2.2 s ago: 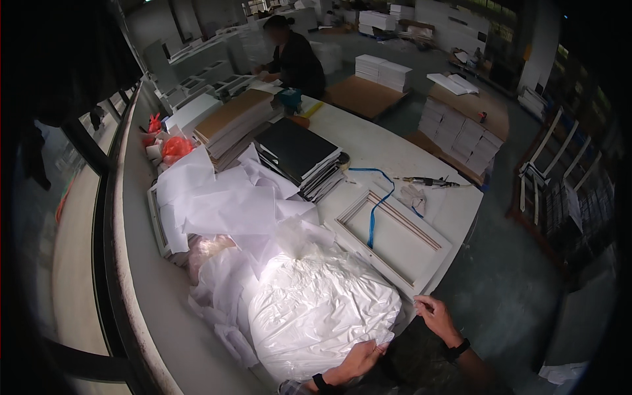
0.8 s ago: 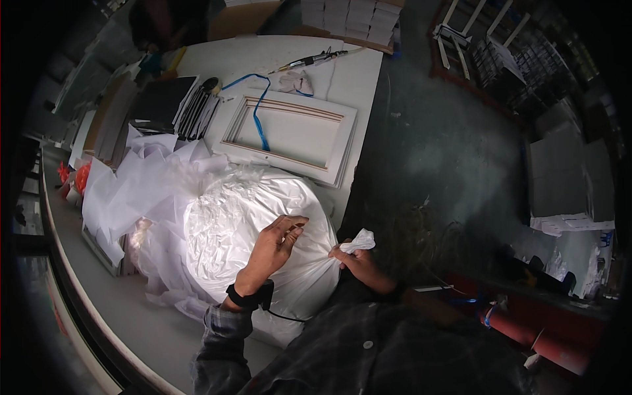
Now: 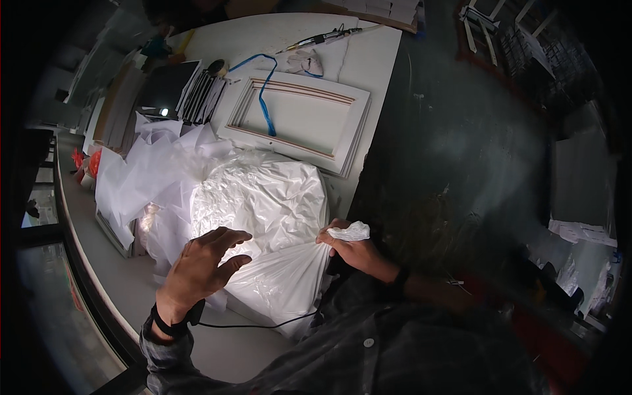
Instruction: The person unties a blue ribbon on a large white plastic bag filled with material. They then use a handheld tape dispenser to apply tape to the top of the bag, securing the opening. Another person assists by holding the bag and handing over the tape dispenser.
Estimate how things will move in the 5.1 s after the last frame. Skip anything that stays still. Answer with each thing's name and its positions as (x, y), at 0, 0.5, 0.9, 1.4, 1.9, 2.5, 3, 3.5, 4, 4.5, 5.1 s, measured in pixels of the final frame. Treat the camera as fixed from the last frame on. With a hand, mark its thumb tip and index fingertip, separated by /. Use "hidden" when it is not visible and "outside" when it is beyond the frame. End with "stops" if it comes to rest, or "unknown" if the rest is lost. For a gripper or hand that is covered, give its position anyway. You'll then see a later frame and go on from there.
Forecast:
large white plastic bag: (267, 227) (269, 220) (269, 214) (284, 222) (285, 232) (282, 233) (280, 225) (274, 227) (275, 226) (276, 221) (268, 217)
left hand: (253, 261)/(252, 239) (229, 265)/(237, 241) (263, 281)/(272, 265) (329, 185)/(326, 182) (306, 224)/(313, 198) (312, 252)/(317, 214) (317, 268)/(329, 228) (316, 256)/(320, 225) (321, 252)/(325, 235) (325, 237)/(323, 228) (318, 234)/(317, 226)
right hand: (324, 237)/(322, 241) (337, 211)/(334, 212) (346, 218)/(344, 222) (341, 240)/(338, 241) (359, 225)/(352, 231) (352, 221)/(343, 229) (357, 220)/(348, 227) (358, 220)/(349, 227) (359, 223)/(350, 230) (363, 213)/(353, 221) (355, 213)/(347, 220)

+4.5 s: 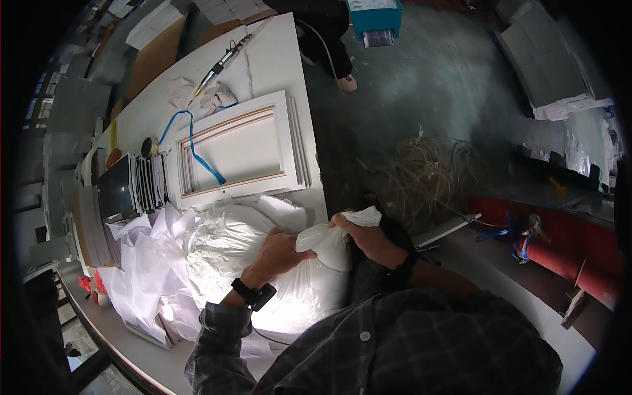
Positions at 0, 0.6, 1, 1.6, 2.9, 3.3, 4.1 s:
large white plastic bag: (262, 267) (252, 269) (265, 264) (265, 261) (273, 262) stops
left hand: (315, 256)/(309, 247) (305, 258)/(301, 250) (314, 244)/(310, 237) (318, 245)/(307, 240) (322, 244)/(312, 238) (325, 244)/(318, 234) (330, 245)/(323, 233)
right hand: (336, 217)/(331, 228) (325, 225)/(322, 235) (337, 211)/(332, 220) (339, 209)/(334, 217) (345, 218)/(330, 224) (346, 217)/(331, 223) (335, 236)/(324, 247)

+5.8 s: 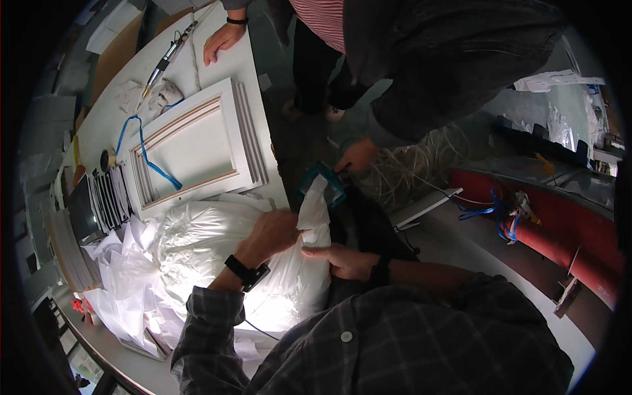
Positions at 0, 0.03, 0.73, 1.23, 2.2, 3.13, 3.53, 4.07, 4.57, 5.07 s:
left hand: (299, 228)/(296, 228) (299, 228)/(296, 228) (308, 227)/(297, 229) (310, 224)/(293, 233) (323, 215)/(299, 233) (306, 253)/(295, 232) (303, 244)/(296, 221) (301, 238)/(305, 224) (300, 235)/(302, 215) (298, 236)/(296, 219)
right hand: (304, 249)/(298, 250) (303, 249)/(297, 250) (299, 242)/(292, 250) (296, 246)/(291, 241) (288, 240)/(287, 244) (300, 239)/(293, 239) (300, 239)/(299, 246) (320, 240)/(316, 249) (312, 232)/(313, 239) (316, 228)/(314, 234)

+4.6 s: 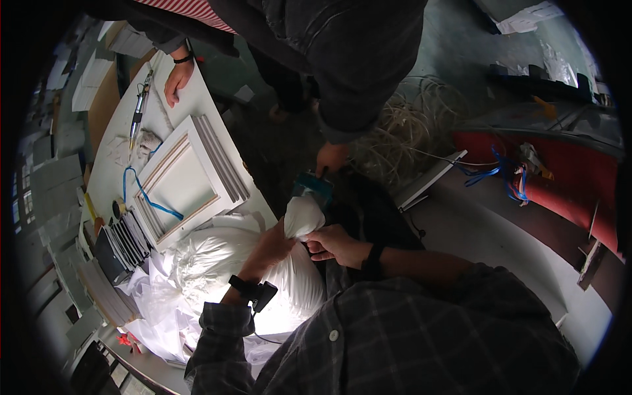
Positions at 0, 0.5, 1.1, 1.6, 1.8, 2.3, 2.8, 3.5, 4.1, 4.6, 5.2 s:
left hand: (295, 238)/(294, 218) (294, 239)/(290, 223) (297, 241)/(296, 226) (296, 241)/(295, 227) (298, 240)/(293, 222) (294, 245)/(288, 229) (296, 245)/(292, 230) (293, 245)/(293, 229) (294, 241)/(293, 230) stops
right hand: (304, 233)/(307, 239) (308, 228)/(308, 234) (306, 231)/(305, 234) (305, 230)/(304, 234) (304, 234)/(304, 236) (292, 223)/(298, 234) (296, 223)/(301, 233) (300, 223)/(301, 228) (294, 232)/(300, 245) (295, 232)/(300, 236) (301, 227)/(301, 232)

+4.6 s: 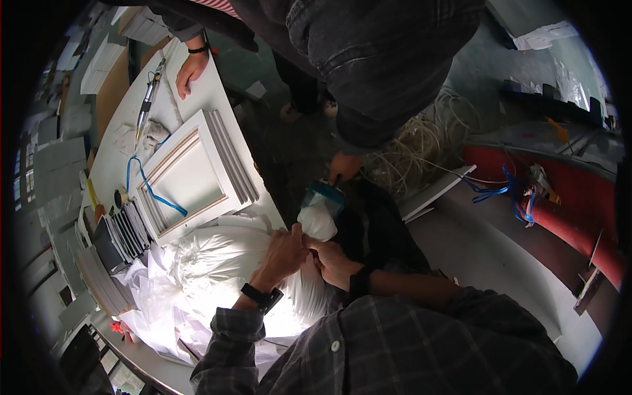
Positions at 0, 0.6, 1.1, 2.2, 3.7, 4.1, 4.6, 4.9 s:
left hand: (302, 248)/(299, 236) (303, 247)/(299, 240) (310, 249)/(301, 243) (299, 251)/(301, 245) (305, 250)/(302, 248) (305, 250)/(304, 249) (307, 250)/(307, 246) (308, 252)/(309, 245)

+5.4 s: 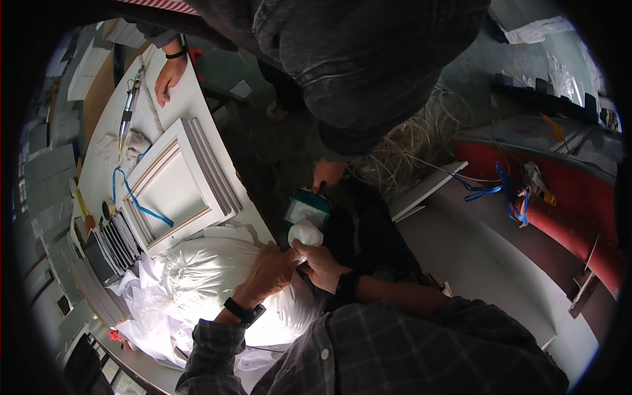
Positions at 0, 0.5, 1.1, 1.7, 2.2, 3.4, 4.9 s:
right hand: (294, 240)/(293, 240) (292, 240)/(291, 239) (296, 243)/(292, 244) (298, 237)/(294, 238) (294, 251)/(285, 252) (294, 241)/(286, 246) (301, 234)/(297, 238)

